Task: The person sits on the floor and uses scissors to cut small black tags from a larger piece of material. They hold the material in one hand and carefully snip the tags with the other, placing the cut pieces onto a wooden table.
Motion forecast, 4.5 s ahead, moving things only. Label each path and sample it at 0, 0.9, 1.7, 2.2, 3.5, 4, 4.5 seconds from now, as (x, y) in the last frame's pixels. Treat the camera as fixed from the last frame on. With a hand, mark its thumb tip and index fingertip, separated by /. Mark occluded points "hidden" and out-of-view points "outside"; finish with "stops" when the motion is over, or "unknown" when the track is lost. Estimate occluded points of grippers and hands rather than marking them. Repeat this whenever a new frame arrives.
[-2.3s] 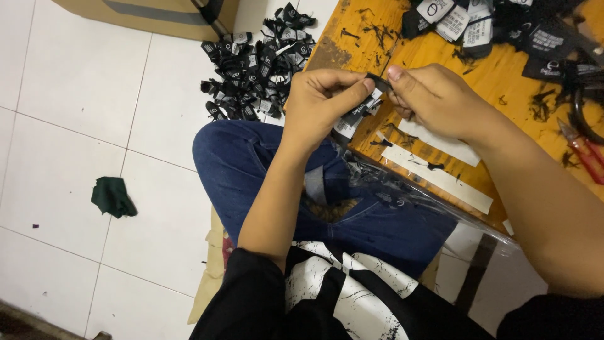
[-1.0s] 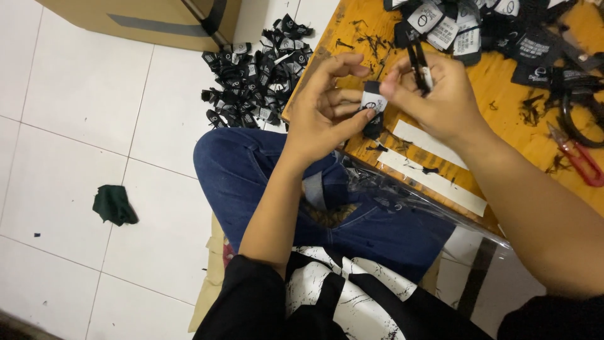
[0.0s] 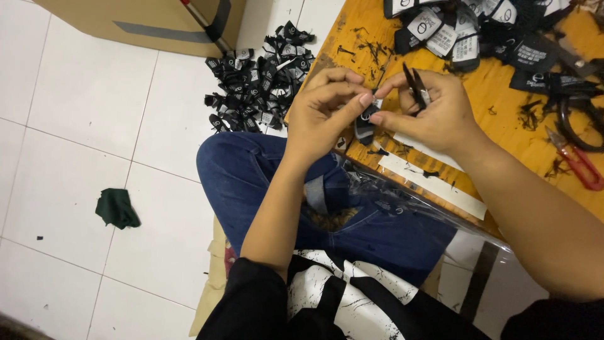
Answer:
bundle of black and white tags: (367, 120) (375, 115) (363, 112) (352, 109) stops
black thread snips: (416, 89) (422, 76) (415, 77) (390, 101) (379, 93) stops
left hand: (370, 98)/(368, 88) (376, 105)/(375, 97) (365, 104)/(368, 96) (359, 95)/(358, 91) stops
right hand: (370, 119)/(383, 96) (389, 91)/(389, 89) (386, 93)/(386, 98) (387, 82)/(398, 124) (383, 85)/(405, 122) (384, 85)/(404, 124) (383, 85)/(399, 125)

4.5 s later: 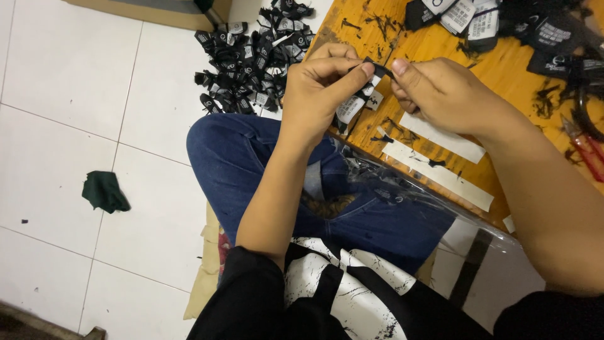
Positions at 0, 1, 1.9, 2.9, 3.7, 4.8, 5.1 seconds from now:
left hand: (369, 70)/(369, 68) (368, 73)/(368, 74) (371, 75)/(370, 74) (375, 77)/(373, 74) (375, 79)/(373, 80) (371, 77)/(368, 74) (372, 77)/(369, 76)

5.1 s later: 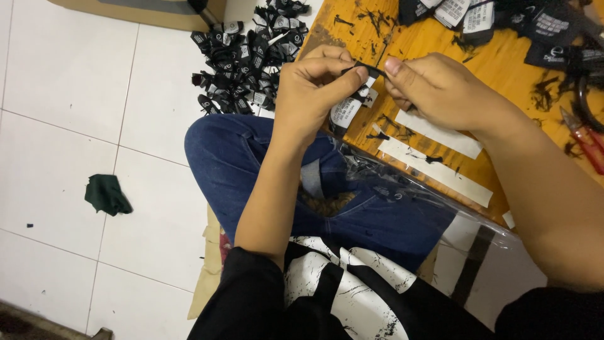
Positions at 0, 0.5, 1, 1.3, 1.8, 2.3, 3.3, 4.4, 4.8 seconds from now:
bundle of black and white tags: (354, 97) (357, 95) (367, 93) (372, 93) (371, 95) (369, 100) stops
black thread snips: (379, 73) (391, 61) (432, 51) (431, 53) (431, 49) (414, 65) (389, 74) stops
left hand: (365, 75)/(361, 74) (363, 73)/(362, 70) (359, 75)/(366, 80) (372, 80)/(370, 74) (376, 82)/(372, 53) (375, 84)/(371, 79) (372, 79)/(369, 80) stops
right hand: (386, 64)/(414, 105) (397, 49)/(412, 96) (386, 82)/(393, 58) (386, 72)/(392, 65) (389, 67)/(394, 64) (433, 42)/(390, 71) (392, 53)/(401, 106) stops

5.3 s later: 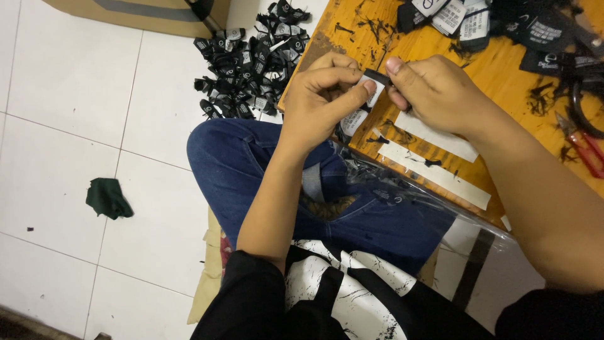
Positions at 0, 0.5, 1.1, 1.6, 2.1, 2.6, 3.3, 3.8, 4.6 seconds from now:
bundle of black and white tags: (365, 105) (366, 105) (366, 105) (366, 105) (365, 105) (365, 106) (365, 105) (366, 106) (387, 78)
black thread snips: (387, 81) (387, 82) (387, 81) (386, 81) (386, 82) (384, 81) (385, 82) (386, 82) (451, 61)
left hand: (370, 87)/(367, 84) (369, 87)/(366, 83) (371, 87)/(367, 84) (370, 87)/(367, 84) (370, 89)/(367, 85) (372, 87)/(368, 84) (372, 89)/(368, 85) (372, 89)/(369, 84) (358, 78)/(340, 17)
right hand: (387, 62)/(402, 113) (387, 62)/(401, 113) (387, 60)/(405, 113) (388, 62)/(404, 112) (387, 60)/(405, 113) (385, 62)/(402, 114) (385, 61)/(405, 113) (387, 61)/(405, 113) (398, 86)/(415, 78)

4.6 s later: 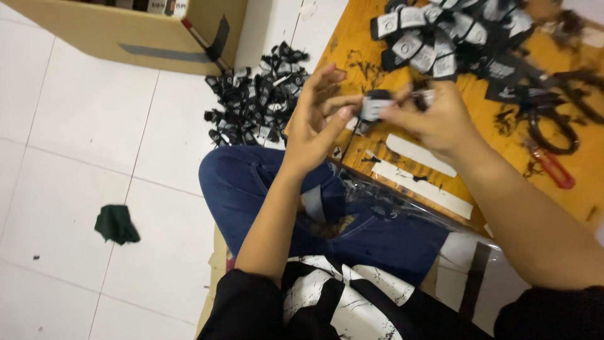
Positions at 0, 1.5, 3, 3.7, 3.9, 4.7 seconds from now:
bundle of black and white tags: (373, 110) (331, 146) (335, 171) (315, 177) (314, 177) (315, 186)
black thread snips: (421, 95) hidden (396, 159) (398, 205) (363, 194) (356, 199)
left hand: (350, 110)/(334, 66) (325, 158)/(333, 151) (341, 183)/(341, 164) (329, 176)/(336, 174) (337, 181)/(340, 174) (333, 186)/(340, 180)
right hand: (382, 115)/(395, 109) (336, 191)/(338, 174) (353, 171)/(355, 163) (409, 182)/(371, 209) (382, 188)/(358, 227) (368, 186)/(367, 233)

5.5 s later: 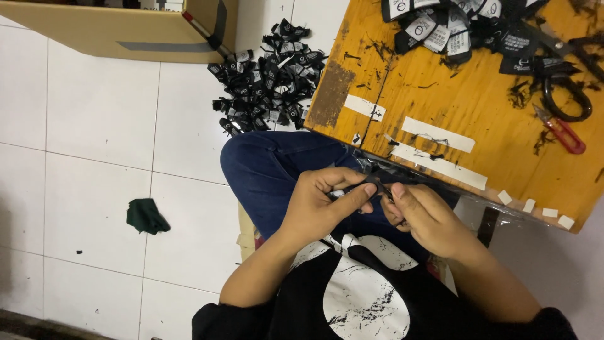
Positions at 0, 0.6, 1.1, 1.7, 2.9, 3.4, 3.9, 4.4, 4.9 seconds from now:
bundle of black and white tags: (355, 188) (359, 188) (361, 188) (362, 185) (369, 182) (366, 185) stops
black thread snips: (386, 192) (385, 189) (386, 188) (385, 184) (446, 143) (417, 166) (408, 171) (417, 163) (446, 145)
left hand: (372, 190)/(376, 182) (377, 191)/(381, 180) (376, 190)/(380, 180) (376, 187)/(381, 175) (370, 170)/(371, 145) (358, 174)/(352, 137) (357, 177)/(346, 143) (375, 189)/(363, 147) (377, 190)/(375, 190)
right hand: (395, 182)/(400, 221) (394, 180)/(403, 222) (396, 176)/(400, 220) (394, 171)/(401, 216) (429, 139)/(411, 153) (380, 178)/(383, 171) (371, 187)/(377, 173) (380, 170)/(380, 164) (418, 157)/(413, 155)

